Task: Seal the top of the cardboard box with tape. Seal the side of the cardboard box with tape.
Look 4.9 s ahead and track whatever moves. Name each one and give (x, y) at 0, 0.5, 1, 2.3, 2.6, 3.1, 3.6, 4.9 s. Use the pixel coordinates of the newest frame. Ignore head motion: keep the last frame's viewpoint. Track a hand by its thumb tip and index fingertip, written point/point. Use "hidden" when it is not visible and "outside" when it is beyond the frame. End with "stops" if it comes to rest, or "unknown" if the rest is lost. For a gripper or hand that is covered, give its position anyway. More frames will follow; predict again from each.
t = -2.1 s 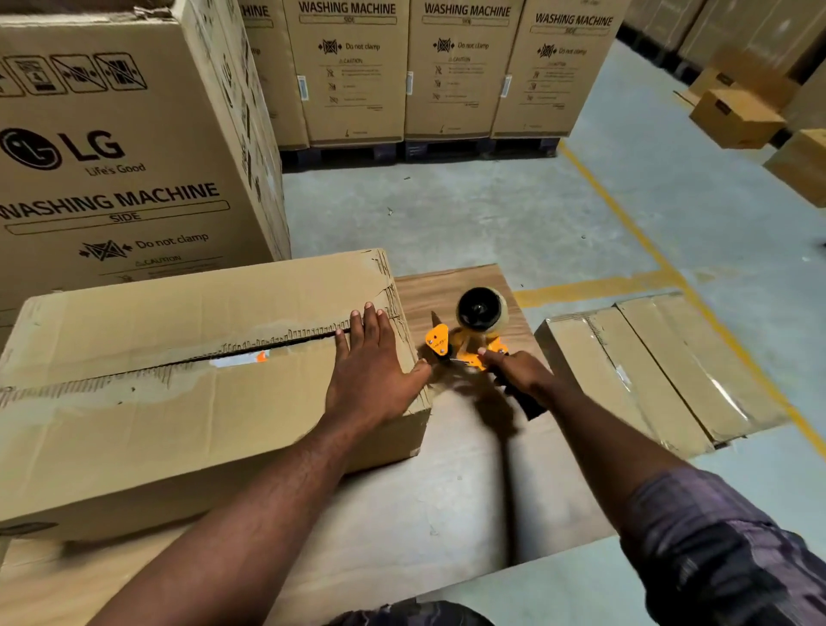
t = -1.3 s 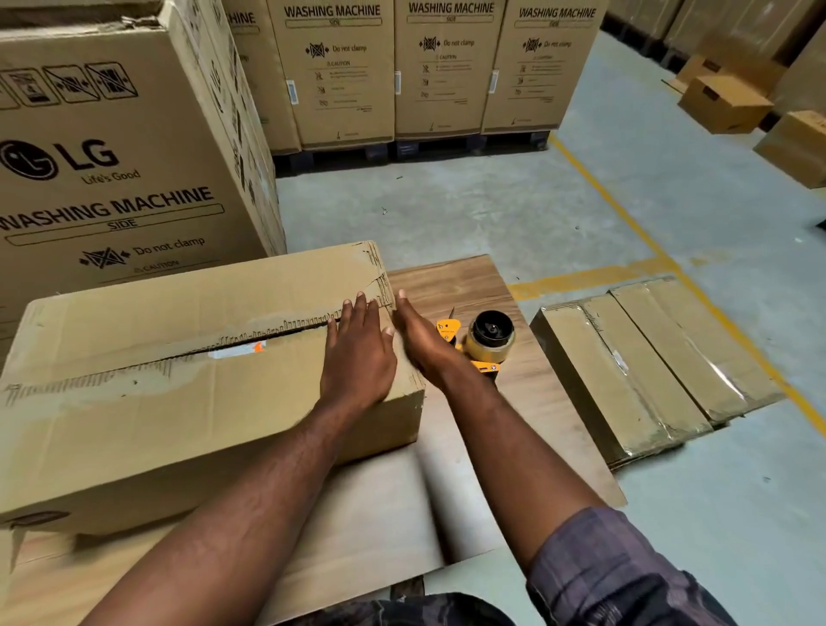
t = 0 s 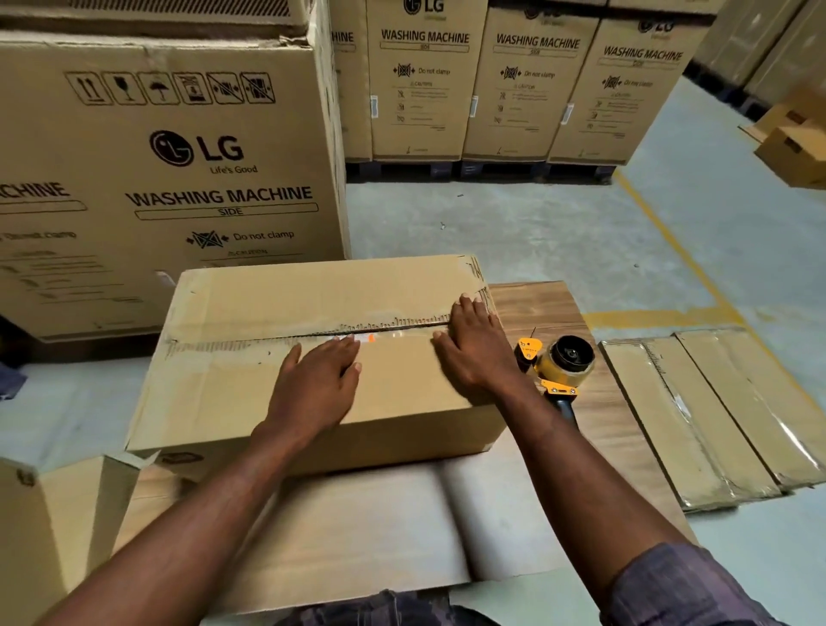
plain brown cardboard box: (323, 361) (323, 361) (323, 361) (323, 361) (310, 356) (246, 326) (379, 361) (394, 362)
left hand: (354, 363)/(355, 340) (323, 358)/(329, 324) (261, 356)/(269, 319) (195, 316)/(213, 293) (155, 337)/(178, 315) (178, 432)/(182, 395) (377, 488)/(353, 449) (422, 508)/(417, 460)
right hand: (439, 329)/(458, 301) (387, 343)/(403, 314) (244, 350)/(274, 332) (134, 396)/(179, 326) (131, 422)/(160, 347) (254, 454)/(221, 387) (409, 479)/(390, 433) (508, 475)/(524, 448)

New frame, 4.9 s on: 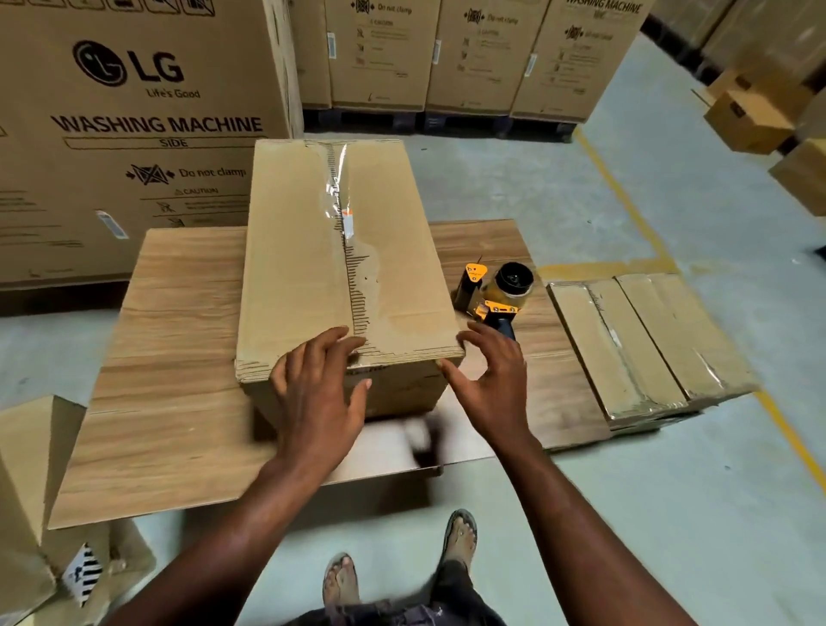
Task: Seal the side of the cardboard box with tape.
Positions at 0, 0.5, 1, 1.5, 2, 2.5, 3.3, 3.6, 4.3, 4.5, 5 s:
orange and black tape dispenser: (497, 301) (507, 300) (497, 304) (512, 328) (539, 250) (440, 262) (311, 325) (304, 324) (301, 328) (301, 328) (308, 337)
left hand: (365, 386)/(359, 342) (522, 349)/(524, 325) (507, 334)/(507, 323) (517, 351)/(520, 353) (482, 256)/(509, 265) (328, 299)/(368, 309) (238, 377)/(248, 380) (207, 370)/(222, 380) (238, 385)/(252, 404) (217, 372)/(223, 386) (242, 366)/(234, 351)
right hand: (443, 361)/(458, 337) (525, 343)/(532, 338) (496, 303)/(486, 324) (511, 336)/(517, 351) (544, 282)/(546, 296) (443, 334)/(450, 315) (327, 390)/(347, 353) (325, 384)/(345, 344) (336, 380)/(348, 348) (338, 379)/(348, 351) (352, 386)/(363, 357)

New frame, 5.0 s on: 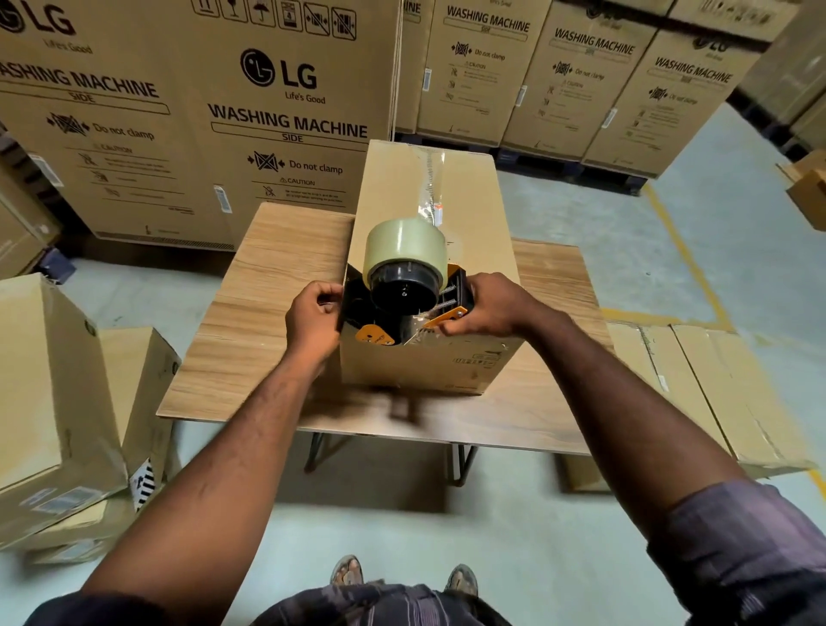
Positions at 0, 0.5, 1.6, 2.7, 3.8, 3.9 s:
orange and black tape dispenser: (407, 288) (498, 298) (567, 317) (582, 352) (565, 360) (565, 360)
left hand: (346, 304)/(343, 290) (422, 334)/(423, 312) (497, 360)/(503, 310) (505, 357)/(511, 314) (497, 363)/(510, 315) (498, 363)/(510, 315)
right hand: (438, 332)/(447, 314) (516, 342)/(519, 325) (572, 361)/(577, 352) (571, 370)/(579, 388) (520, 335)/(513, 324) (523, 337)/(517, 326)

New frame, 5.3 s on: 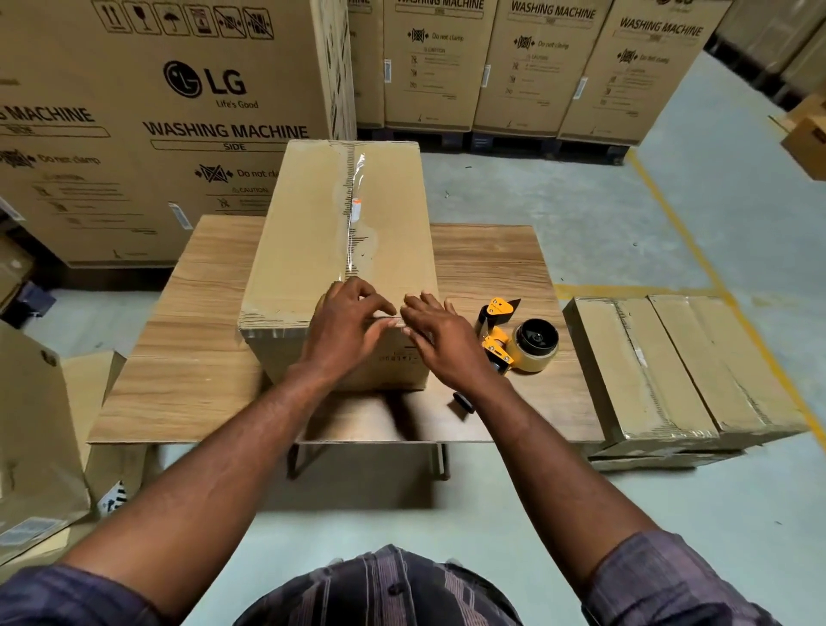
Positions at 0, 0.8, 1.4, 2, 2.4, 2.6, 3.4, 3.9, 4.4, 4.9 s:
plain brown cardboard box: (345, 261) (345, 261) (345, 261) (345, 261) (345, 261) (345, 261) (345, 261) (345, 261) (253, 291) (235, 327)
left hand: (393, 322)/(389, 312) (334, 336)/(333, 311) (296, 343)/(310, 314) (267, 334)/(260, 303) (250, 333)/(228, 321) (252, 353)/(225, 325) (251, 361)/(262, 322) (238, 312)/(266, 283) (264, 385)/(275, 337) (314, 374)/(314, 332)
right hand: (413, 330)/(403, 305) (408, 333)/(383, 313) (353, 342)/(339, 317) (288, 328)/(300, 314) (261, 333)/(271, 318) (227, 325)/(264, 313) (242, 343)/(263, 296) (240, 345)/(283, 289) (308, 394)/(309, 326) (368, 363)/(384, 306)

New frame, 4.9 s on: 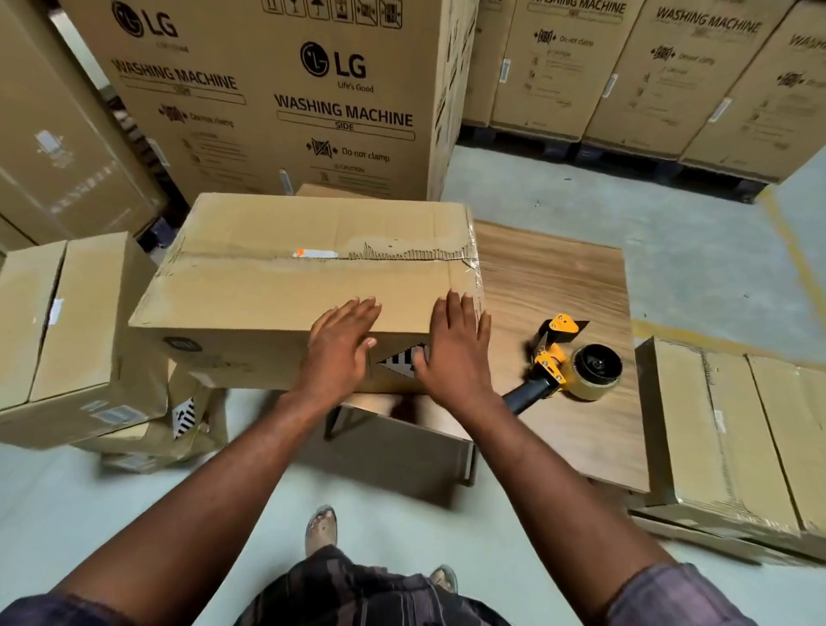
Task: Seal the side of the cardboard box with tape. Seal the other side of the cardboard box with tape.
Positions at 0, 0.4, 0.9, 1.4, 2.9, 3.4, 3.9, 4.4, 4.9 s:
plain brown cardboard box: (310, 284) (359, 267) (369, 249) (387, 250) (417, 246) stops
orange and black tape dispenser: (564, 365) (564, 365) (564, 365) (564, 365) (564, 365) (565, 364) (565, 372) (586, 334) (596, 267)
left hand: (367, 341)/(376, 304) (292, 317)/(291, 273) (302, 311)/(299, 271) (287, 246)/(294, 226) (434, 325)/(446, 316) (542, 395)/(534, 391) (533, 378)/(540, 382) (539, 331)/(557, 346) (535, 269)/(550, 266)
right hand: (418, 344)/(445, 294) (461, 297)/(491, 254) (382, 271)/(425, 252) (280, 298)/(337, 274) (491, 357)/(492, 329) (549, 383)/(542, 396) (550, 368)/(548, 385) (579, 341)/(572, 358) (584, 302)/(585, 305)

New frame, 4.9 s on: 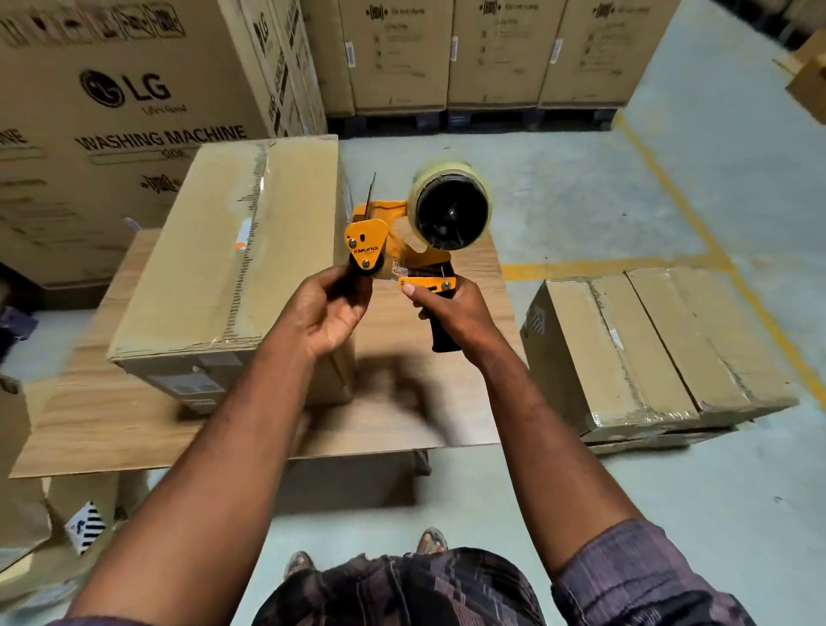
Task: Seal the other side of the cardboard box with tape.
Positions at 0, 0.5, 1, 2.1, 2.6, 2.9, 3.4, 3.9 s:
orange and black tape dispenser: (423, 245) (310, 235) (174, 296) (182, 304) (194, 302) (192, 302) (191, 306) (273, 304)
left hand: (352, 269)/(363, 262) (245, 287)/(242, 286) (91, 354)/(92, 358) (137, 353)/(145, 380) (133, 353)/(158, 378) (115, 331)/(119, 334) (110, 341)/(107, 338) (186, 370)/(192, 348)
right hand: (407, 289)/(412, 290) (303, 304)/(320, 287) (178, 349)/(205, 320) (182, 356)/(194, 333) (187, 360)/(211, 324) (180, 362)/(209, 328) (207, 357)/(216, 337) (277, 357)/(286, 334)

